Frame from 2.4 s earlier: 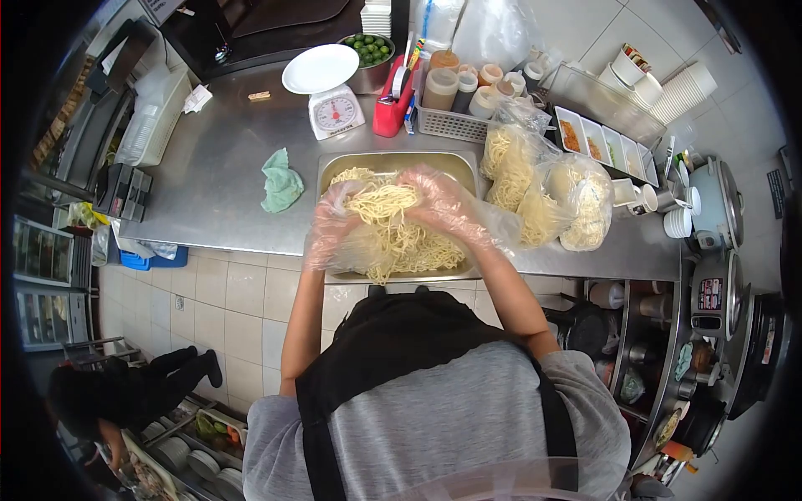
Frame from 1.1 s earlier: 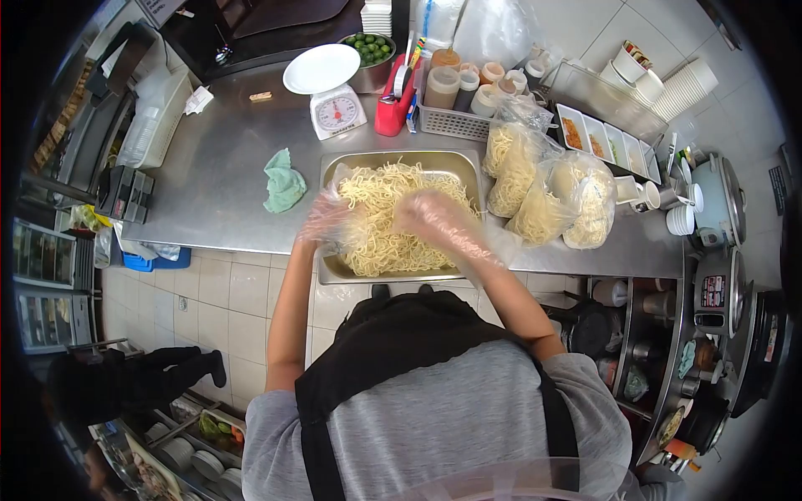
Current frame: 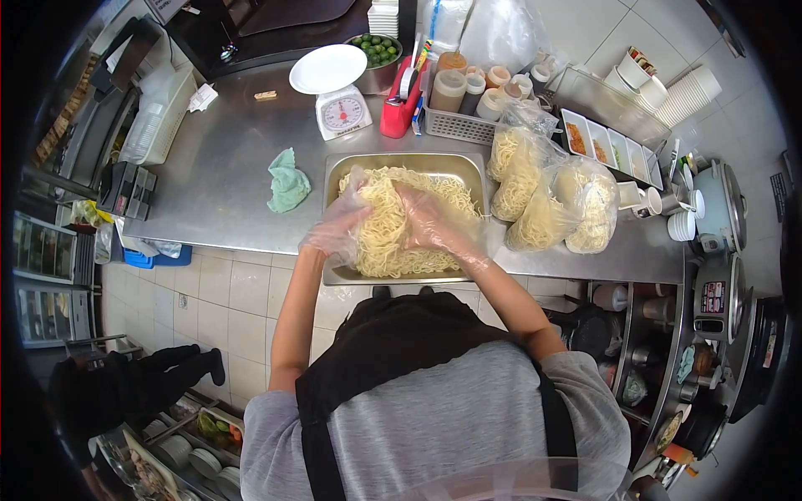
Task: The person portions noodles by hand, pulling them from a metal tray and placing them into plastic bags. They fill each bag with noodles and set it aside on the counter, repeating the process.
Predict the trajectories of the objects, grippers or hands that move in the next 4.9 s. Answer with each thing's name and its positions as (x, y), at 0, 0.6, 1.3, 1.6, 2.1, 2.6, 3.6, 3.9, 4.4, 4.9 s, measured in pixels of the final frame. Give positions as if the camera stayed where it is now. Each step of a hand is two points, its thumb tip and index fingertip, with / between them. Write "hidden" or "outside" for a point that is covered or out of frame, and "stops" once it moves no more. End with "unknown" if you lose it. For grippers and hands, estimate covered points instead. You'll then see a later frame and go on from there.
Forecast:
empty clear plastic bag: (343, 223) (346, 231) (355, 235) (367, 223) (357, 235) (374, 228) (335, 242) (352, 240) (338, 235) (330, 248)
left hand: (372, 208)/(363, 174) (363, 212)/(366, 210) (386, 222)/(365, 175) (393, 206)/(371, 168) (392, 230)/(361, 173) (410, 234)/(402, 186) (361, 235)/(363, 211) (367, 231)/(362, 211) (361, 226)/(356, 204) (355, 238)/(345, 216)
right hand: (397, 238)/(391, 181) (390, 246)/(399, 179) (394, 242)/(396, 191) (399, 229)/(405, 206) (382, 249)/(396, 191) (410, 236)/(418, 202) (397, 211)/(389, 203) (405, 232)/(400, 224) (379, 203)/(381, 205) (374, 208)/(374, 202)

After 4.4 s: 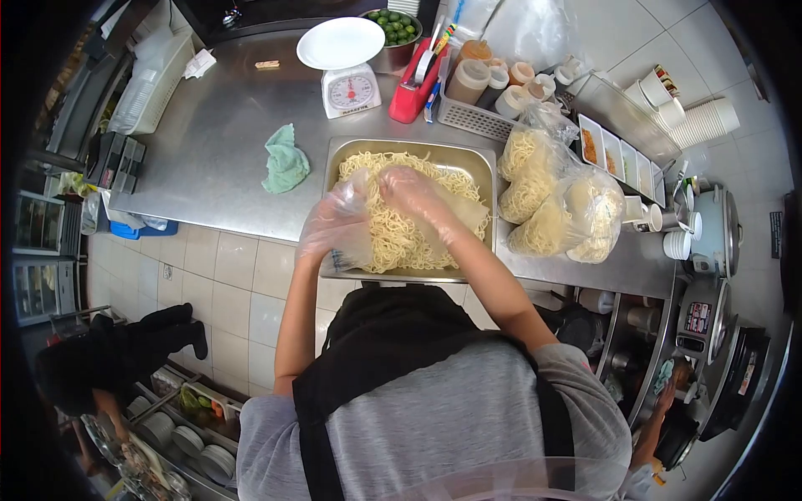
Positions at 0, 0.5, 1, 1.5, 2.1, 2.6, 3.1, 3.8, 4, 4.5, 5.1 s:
empty clear plastic bag: (338, 225) (330, 241) (345, 231) (355, 233) (345, 233) (342, 232) (352, 230) (346, 220) (353, 224) (331, 227) (338, 243)
left hand: (364, 218)/(359, 193) (358, 232)/(347, 206) (380, 224)/(376, 197) (386, 213)/(375, 193) (379, 216)/(372, 191) (364, 201)/(362, 188) (384, 218)/(377, 198) (367, 210)/(361, 183) (377, 211)/(371, 187) (354, 205)/(345, 186) (367, 261)/(353, 187)
right hand: (384, 193)/(386, 196) (380, 200)/(380, 194) (394, 220)/(390, 188) (397, 212)/(404, 195) (390, 222)/(389, 176) (401, 176)/(405, 168) (397, 208)/(397, 183) (390, 207)/(390, 188) (394, 210)/(390, 183) (396, 182)/(403, 159) (414, 222)/(401, 182)

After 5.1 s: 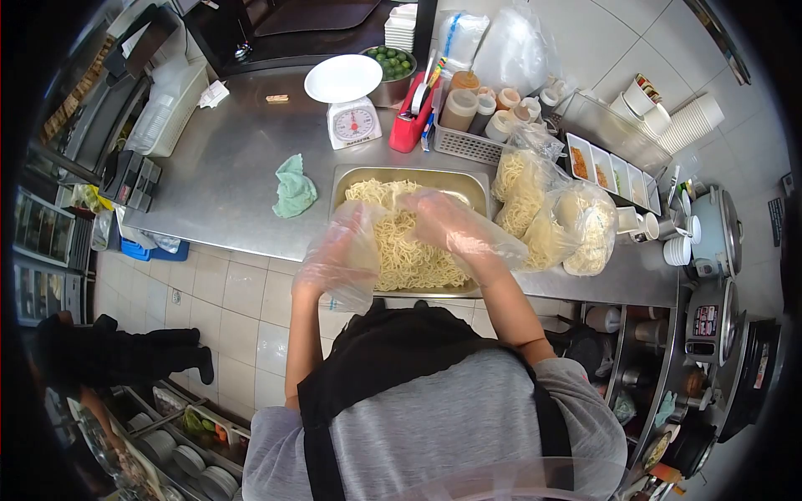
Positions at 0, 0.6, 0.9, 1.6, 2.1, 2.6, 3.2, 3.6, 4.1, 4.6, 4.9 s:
empty clear plastic bag: (342, 258) (347, 242) (364, 255) (365, 257) (365, 252) (343, 243) (342, 259) (359, 253) (357, 249) (363, 254) (344, 252)
left hand: (369, 275)/(356, 207) (371, 230)/(365, 202) (392, 250)/(377, 203) (388, 246)/(380, 217) (392, 245)/(376, 206) (367, 230)/(364, 207) (367, 252)/(361, 219) (383, 243)/(377, 217) (378, 232)/(368, 206) (391, 238)/(383, 215) (365, 232)/(360, 221)
right hand: (411, 237)/(398, 201) (397, 238)/(392, 198) (402, 200)/(403, 181) (406, 230)/(414, 210) (392, 241)/(386, 197) (423, 219)/(416, 193) (395, 234)/(396, 207) (384, 243)/(379, 218) (399, 237)/(399, 219) (394, 234)/(397, 221) (410, 228)/(410, 214)

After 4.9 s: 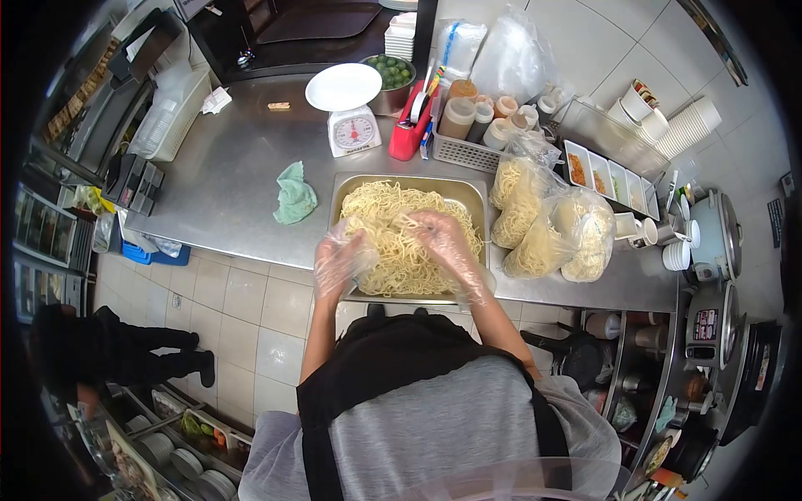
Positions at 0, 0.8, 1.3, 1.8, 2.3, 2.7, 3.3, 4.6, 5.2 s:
empty clear plastic bag: (343, 258) (360, 264) (344, 256) (362, 272) (336, 254) (348, 262) (355, 261) (348, 256) (360, 248)
left hand: (364, 238)/(359, 228) (380, 249)/(375, 222) (357, 238)/(355, 221) (387, 262)/(367, 246) (361, 235)/(355, 215) (375, 250)/(367, 222) (374, 251)/(364, 217) (369, 248)/(363, 224) (377, 248)/(369, 204)
right hand: (408, 235)/(408, 221) (382, 238)/(397, 229) (404, 225)/(409, 204) (393, 256)/(383, 226) (404, 242)/(404, 200) (384, 248)/(386, 214) (382, 245)/(380, 214) (388, 248)/(375, 220) (449, 265)/(444, 223)

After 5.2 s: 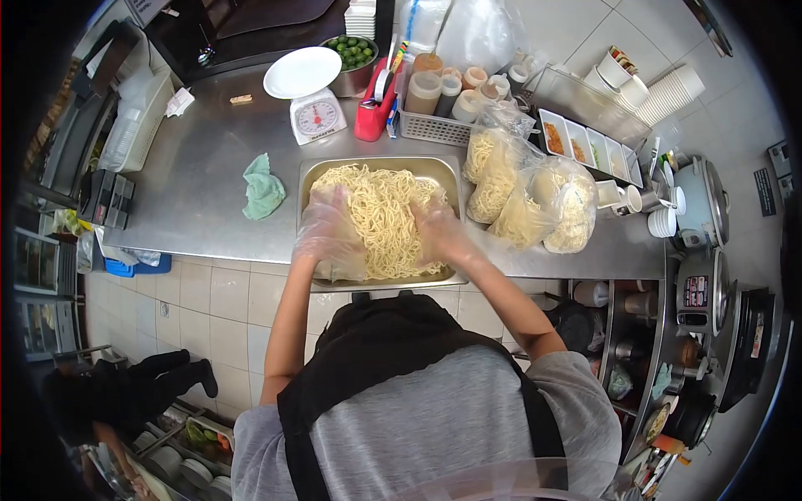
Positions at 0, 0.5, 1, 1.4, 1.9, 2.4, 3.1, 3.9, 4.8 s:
empty clear plastic bag: (331, 237) (339, 245) (326, 239) (314, 237) (301, 235) (335, 242) (329, 249) (319, 233) (326, 232)
left hand: (348, 235)/(336, 190) (363, 237)/(347, 197) (359, 241)/(347, 187) (342, 225)/(335, 192) (320, 227)/(313, 195) (356, 228)/(354, 207) (362, 239)/(359, 204) (340, 212)/(337, 196) (349, 212)/(342, 192)
right hand: (424, 246)/(415, 202) (416, 227)/(416, 197) (380, 220)/(377, 184) (371, 201)/(369, 181) (358, 211)/(355, 176) (406, 233)/(399, 199) (400, 238)/(381, 207) (387, 198)/(385, 174) (402, 199)/(407, 163)

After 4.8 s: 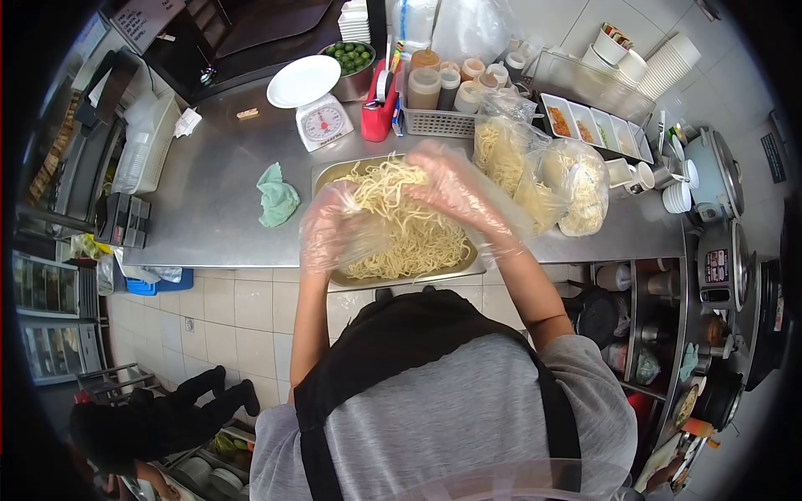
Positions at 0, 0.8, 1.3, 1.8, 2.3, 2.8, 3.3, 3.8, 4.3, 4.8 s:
loose yellow noodles: (396, 218) (389, 219) (391, 224) (365, 235) stops
empty clear plastic bag: (340, 230) (313, 251) (306, 255) (291, 240) (345, 199) (365, 222) (366, 191) (385, 201) (354, 193) (354, 193)
left hand: (360, 209)/(352, 191) (345, 247)/(327, 195) (342, 248)/(321, 197) (257, 263)/(285, 191) (297, 221)/(317, 193) (392, 240)/(342, 190) (434, 269)/(410, 217) (328, 177)/(328, 164) (312, 161)/(297, 142) (467, 291)/(457, 275)
right hand: (409, 191)/(411, 155) (428, 225)/(412, 194) (363, 190)/(363, 167) (385, 175)/(389, 166) (396, 164)/(390, 140) (358, 246)/(345, 211) (354, 199)/(350, 156) (364, 199)/(353, 162) (519, 188)/(466, 132) (522, 127)/(501, 95)

